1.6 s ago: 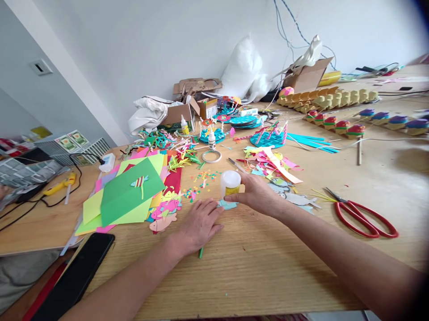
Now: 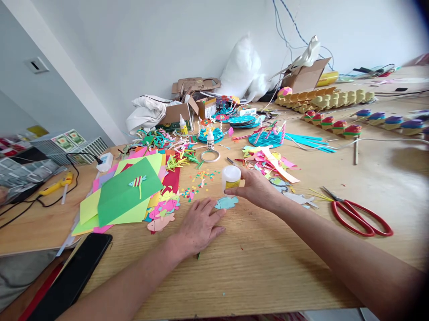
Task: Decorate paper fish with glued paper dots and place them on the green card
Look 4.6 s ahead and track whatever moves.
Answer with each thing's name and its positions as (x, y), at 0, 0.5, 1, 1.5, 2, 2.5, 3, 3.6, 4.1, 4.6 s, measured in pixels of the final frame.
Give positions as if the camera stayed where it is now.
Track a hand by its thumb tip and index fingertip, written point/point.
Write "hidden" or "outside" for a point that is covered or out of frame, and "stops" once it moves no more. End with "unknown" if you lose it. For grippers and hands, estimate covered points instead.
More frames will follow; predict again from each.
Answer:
white glue bottle with yellow label: (231, 179) (225, 181) (220, 181) (231, 177) (233, 179) (231, 184) (233, 184) (224, 188) stops
right hand: (225, 190)/(225, 179) (220, 193)/(221, 181) (215, 193)/(217, 183) (225, 189)/(227, 179) (226, 191)/(228, 180) (224, 197)/(227, 185) (227, 197)/(229, 185) (218, 200)/(222, 188) stops

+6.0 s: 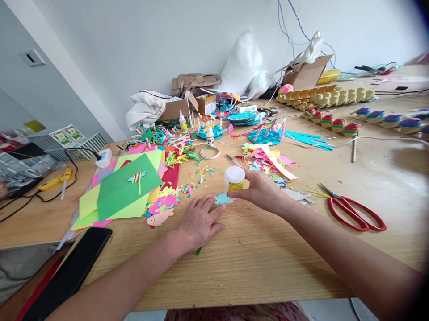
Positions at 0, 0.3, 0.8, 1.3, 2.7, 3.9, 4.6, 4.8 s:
white glue bottle with yellow label: (234, 180) (235, 180) (233, 182) (230, 183) (228, 173) (219, 176) (228, 172) (227, 173)
right hand: (227, 193)/(230, 182) (228, 193)/(230, 181) (227, 194)/(229, 182) (225, 196)/(228, 183) (221, 185)/(223, 173) (213, 188)/(216, 177) (221, 184)/(223, 173) (220, 185)/(222, 173)

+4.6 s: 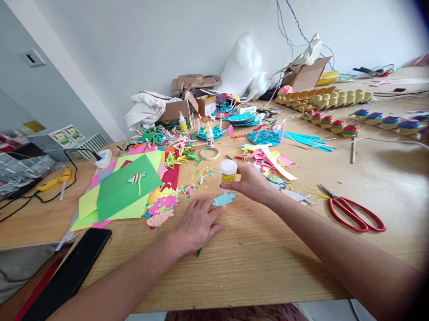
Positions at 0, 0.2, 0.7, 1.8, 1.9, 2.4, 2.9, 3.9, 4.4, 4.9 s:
white glue bottle with yellow label: (228, 173) (226, 174) (227, 173) (228, 175) (224, 177) (224, 182) (222, 179) (230, 180) (234, 181) (230, 174)
right hand: (221, 185)/(223, 174) (220, 186)/(222, 174) (220, 186)/(221, 174) (220, 188)/(223, 175) (218, 189)/(221, 176) (218, 194)/(221, 181) (215, 191)/(219, 179) (223, 194)/(226, 178) (227, 193)/(232, 180) (224, 186)/(227, 175)

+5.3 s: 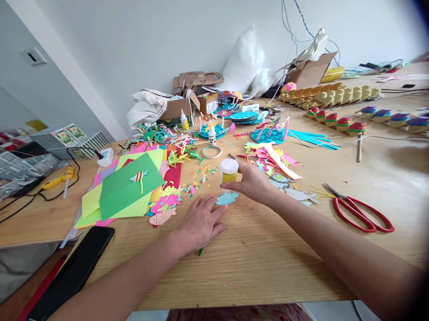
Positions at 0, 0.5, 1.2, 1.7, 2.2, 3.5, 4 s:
white glue bottle with yellow label: (229, 172) (222, 176) (230, 175) (257, 166) (254, 160) (233, 137) (235, 136)
left hand: (224, 226)/(227, 208) (224, 226)/(227, 207) (224, 226)/(226, 207) (223, 226)/(227, 207) (230, 195)/(228, 174) (237, 138)/(233, 134) (218, 155)/(221, 155)
right hand: (221, 184)/(225, 172) (216, 188)/(220, 176) (223, 188)/(227, 175) (256, 165)/(253, 161) (258, 158)/(259, 155) (238, 198)/(235, 204) (242, 189)/(238, 192)

